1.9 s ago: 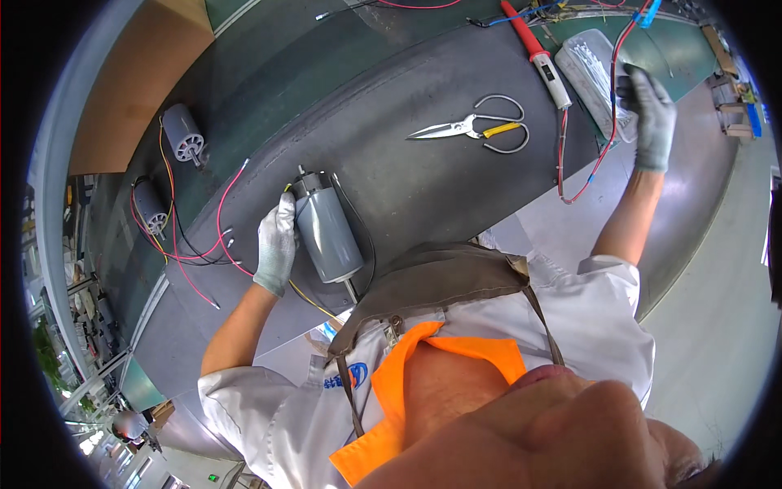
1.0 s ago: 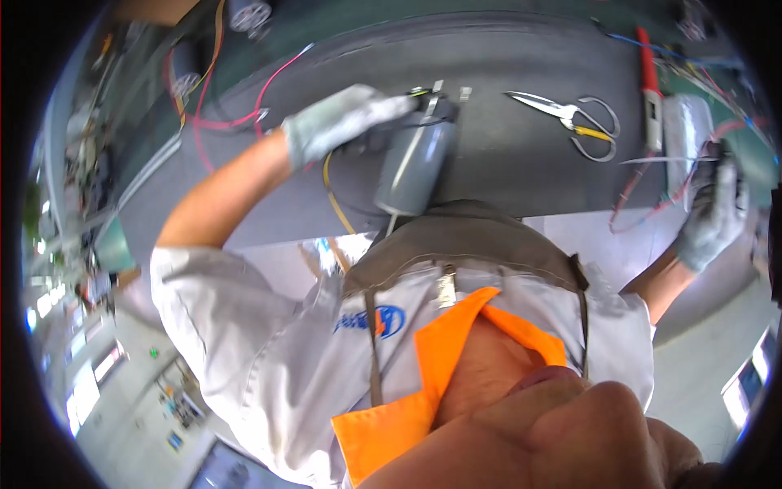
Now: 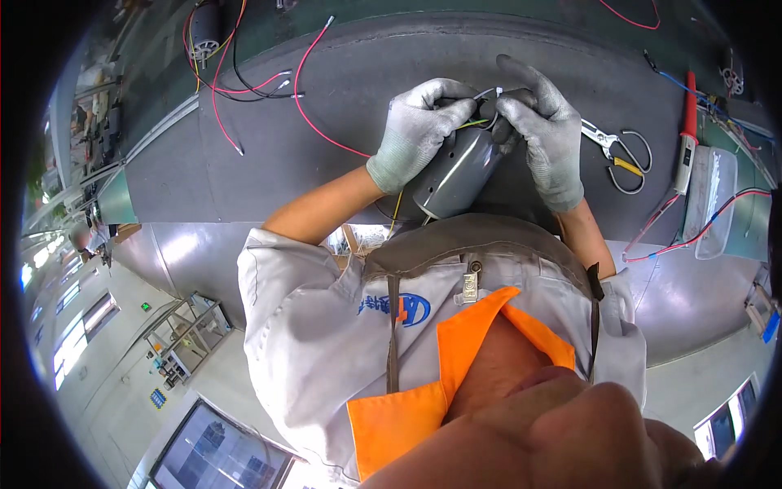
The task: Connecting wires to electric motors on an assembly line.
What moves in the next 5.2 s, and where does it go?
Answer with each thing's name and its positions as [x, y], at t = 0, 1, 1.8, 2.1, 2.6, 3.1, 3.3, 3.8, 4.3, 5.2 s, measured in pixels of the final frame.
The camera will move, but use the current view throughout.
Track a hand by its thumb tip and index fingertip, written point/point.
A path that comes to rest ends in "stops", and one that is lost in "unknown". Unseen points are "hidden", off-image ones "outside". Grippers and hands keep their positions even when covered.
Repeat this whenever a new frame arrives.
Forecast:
grey cylindrical motor with wires: [462, 169] [480, 170] [475, 171] [478, 173] [480, 174] [480, 174] [480, 174] outside hidden hidden
scissors with a yellow-wrapped handle: [607, 143] [607, 143] [607, 143] [615, 152] [596, 173] [586, 158] [599, 153] [552, 150] stops
blue test lead with black clips: [667, 77] [667, 77] [667, 77] [667, 77] [667, 77] [667, 77] [667, 77] [667, 77] [657, 104] [599, 174]
white zip tie: [489, 93] [531, 93] [502, 106] [544, 91] [509, 74] [442, 105] [420, 122] [365, 168] [319, 211] [319, 211]
left hand: [470, 107]/[473, 103] [481, 115]/[482, 107] [472, 143]/[485, 123] [519, 136]/[518, 111] [514, 47]/[529, 67] [456, 82]/[476, 87] [395, 209]/[411, 138] outside [422, 174]/[439, 173] [515, 117]/[532, 115]
right hand: [504, 100]/[501, 68] [555, 77]/[561, 82] [510, 51]/[510, 64] [622, 195]/[633, 165] [588, 202]/[602, 158] [578, 182]/[588, 145] [570, 179]/[580, 156] [464, 29]/[474, 4] [606, 108]/[605, 103] [563, 175]/[548, 121]

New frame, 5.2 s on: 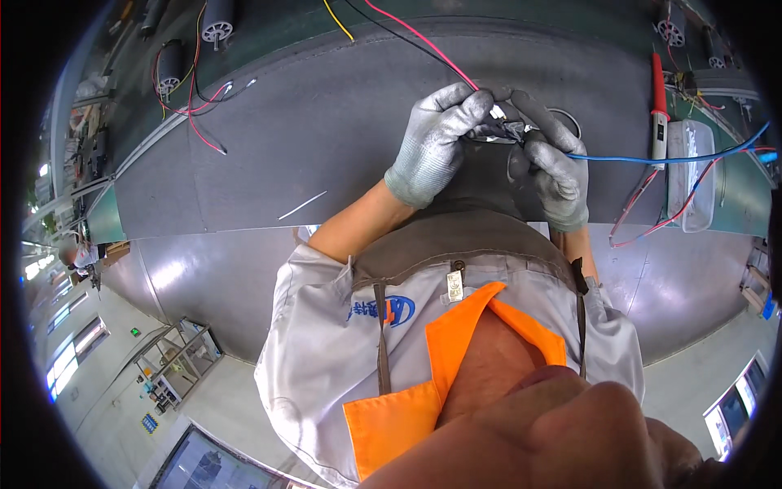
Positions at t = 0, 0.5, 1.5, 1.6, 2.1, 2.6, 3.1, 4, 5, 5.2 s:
grey cylindrical motor with wires: hidden hidden outside outside outside outside outside [449, 102] [388, 136] [376, 142]
red and white test probe: [660, 112] [660, 112] [567, 49] [624, 95] [657, 127] stops
blue test lead with black clips: [574, 156] [538, 146] [532, 136] [532, 131] [628, 87] [685, 93] stops
left hand: [485, 98]/[502, 97] [475, 99]/[493, 103] [448, 88]/[473, 87] [449, 86]/[476, 86] [321, 93]/[318, 87] [306, 253]/[293, 240] [241, 198]/[221, 188] [445, 182]/[435, 168] [351, 142]/[356, 129] [345, 133]/[357, 131]
right hand: [536, 148]/[517, 103] [594, 147]/[600, 111] [586, 74]/[584, 48] [630, 116]/[636, 93] [617, 112]/[616, 86] [561, 53]/[565, 25] outside [486, 172]/[478, 124] [427, 123]/[417, 94] [404, 127]/[384, 97]

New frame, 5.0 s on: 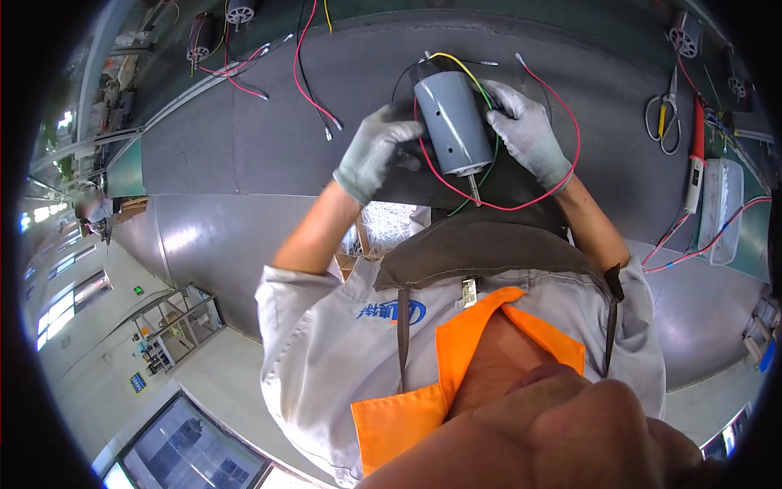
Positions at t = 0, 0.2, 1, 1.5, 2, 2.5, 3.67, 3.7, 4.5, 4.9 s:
grey cylindrical motor with wires: [451, 119] [441, 121] [462, 125] [462, 137] [489, 143] [501, 143] [499, 155] [499, 154] [506, 154] [506, 155]
white zip tie: hidden hidden hidden hidden hidden [535, 145] [521, 83] [522, 80] [535, 88] [541, 82]
left hand: [412, 118]/[416, 107] [406, 108]/[417, 109] [483, 77]/[450, 96] [456, 72]/[448, 99] [501, 93]/[486, 92] [514, 82]/[478, 109] [510, 95]/[513, 89] [512, 94]/[515, 88] [519, 93]/[524, 85] [516, 92]/[521, 85]
right hand: [490, 114]/[483, 84] [477, 109]/[458, 76] [350, 232]/[340, 219] [738, 214]/[738, 208] [727, 171]/[728, 167] [599, 126]/[592, 108] [539, 77]/[529, 58] [541, 81]/[525, 60] [548, 86]/[527, 69] [559, 86]/[546, 60]

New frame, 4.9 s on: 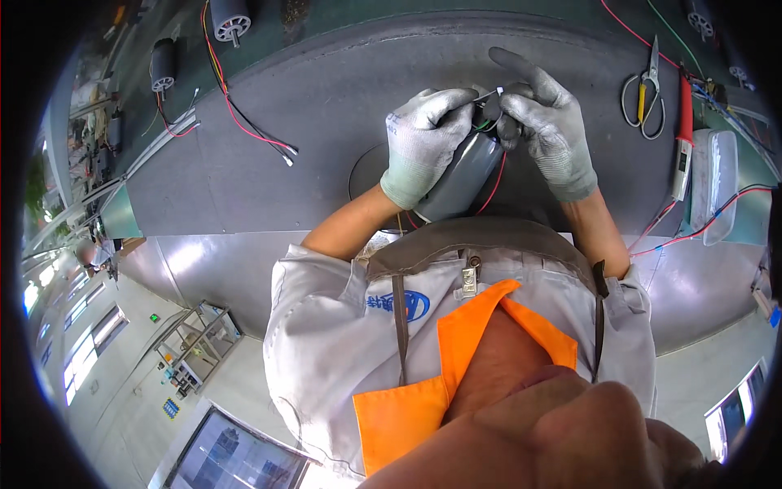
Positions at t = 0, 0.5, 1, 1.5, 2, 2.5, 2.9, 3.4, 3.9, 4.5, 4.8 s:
grey cylindrical motor with wires: [463, 175] [468, 174] [473, 169] [475, 178] [480, 192] [487, 189] stops
scissors with a yellow-wrapped handle: [650, 77] [650, 77] [650, 77] [650, 77] [653, 78] [603, 209] [554, 295] [565, 334] [571, 336] [659, 217] [583, 185]
white zip tie: [491, 94] [488, 95] [501, 89] [509, 122] [538, 100] [531, 96] [529, 114] [530, 111] [526, 109] [530, 111] [535, 108]
left hand: [465, 108]/[470, 99] [470, 105]/[476, 93] [460, 116]/[457, 101] [498, 141]/[493, 134] [502, 171]/[510, 153] [537, 96]/[547, 117] [528, 83]/[543, 106] [526, 80]/[541, 103] [524, 80]/[536, 99] [518, 78]/[537, 95] [530, 73]/[551, 93]
right hand: [510, 99]/[495, 65] [487, 102]/[471, 88] [524, 66]/[527, 63] [543, 119]/[524, 108] [598, 83]/[601, 71] [605, 246]/[624, 214] [565, 320]/[555, 253] [577, 349]/[544, 318] [575, 351]/[545, 319] [633, 277]/[617, 207] [569, 219]/[586, 178]

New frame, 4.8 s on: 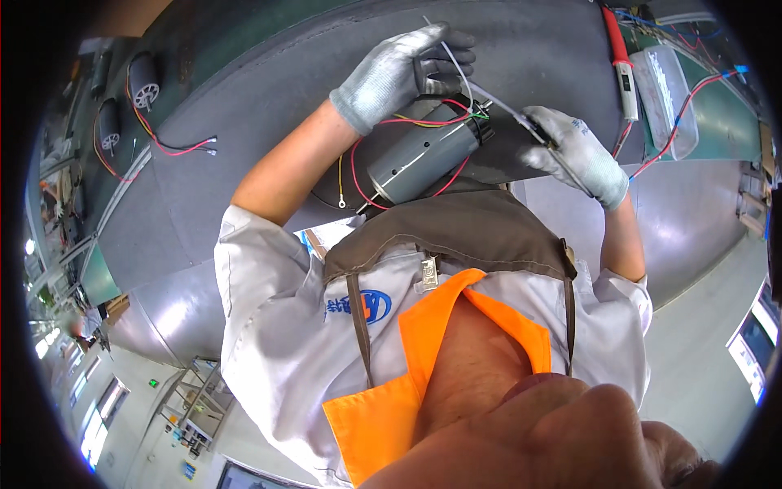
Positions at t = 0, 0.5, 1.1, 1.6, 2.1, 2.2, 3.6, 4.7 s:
grey cylindrical motor with wires: [428, 153] [428, 153] [397, 132] [200, 7] stops
scissors with a yellow-wrapped handle: [525, 122] [543, 104] [564, 83] stops
red and white test probe: [622, 62] [622, 62] [622, 62] [622, 62] [622, 62] [622, 62] [622, 62] outside
blue test lead with black clips: [637, 20] [637, 20] [637, 20] [637, 20] [516, 63] [492, 101] [504, 109] [432, 96]
white zip tie: [455, 61] [345, 105] hidden hidden hidden hidden hidden hidden
left hand: [437, 25]/[467, 43] [333, 64]/[357, 69] [400, 143]/[370, 92] [270, 58]/[280, 44] [358, 140]/[380, 138] [363, 107]/[385, 107] [384, 68]/[404, 70] [305, 93]/[341, 74]
right hand: [520, 159]/[527, 117] [537, 134]/[551, 100] [434, 84]/[425, 97] [445, 52]/[441, 33] [480, 66]/[475, 59] [435, 109]/[421, 89] [445, 111]/[420, 61] [489, 6]/outside

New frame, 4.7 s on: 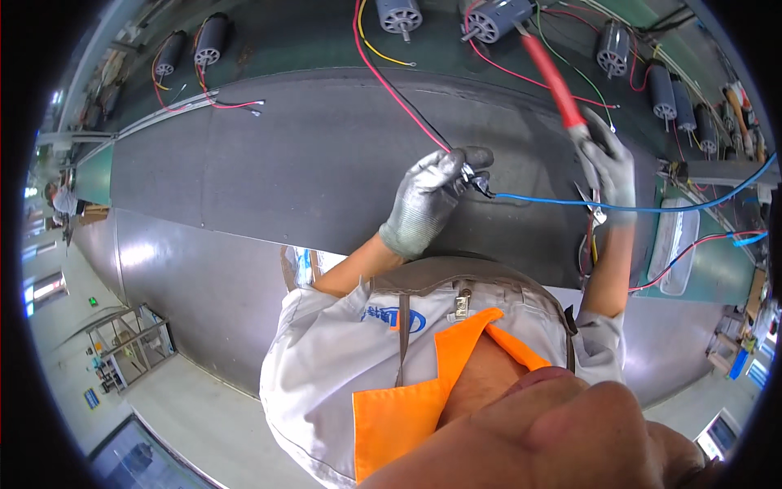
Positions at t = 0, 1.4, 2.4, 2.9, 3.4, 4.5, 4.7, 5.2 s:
grey cylindrical motor with wires: [499, 17] [499, 17] [470, 172] [463, 162] [494, 214] [496, 221] stops
red and white test probe: [573, 122] [647, 177] stops
blue test lead with black clips: [519, 198] hidden [648, 174] stops
white zip tie: hidden hidden hidden hidden hidden [580, 203] [543, 183] [550, 168]
white zip tie: hidden hidden hidden hidden hidden [600, 166] [582, 142] [582, 142]
left hand: [450, 153]/[477, 152] [289, 122]/[259, 112] [439, 136]/[444, 159] [457, 109]/[436, 130] [510, 177]/[499, 169] [498, 184]/[465, 191] [503, 186]/[469, 187] [489, 187]/[459, 182]
right hand: [585, 147]/[587, 117] [478, 38]/[463, 40] [496, 155]/[490, 108] [356, 288]/[341, 272] [679, 227]/[681, 225] [606, 190]/[595, 181] [583, 178]/[585, 168] [535, 205]/[531, 197]

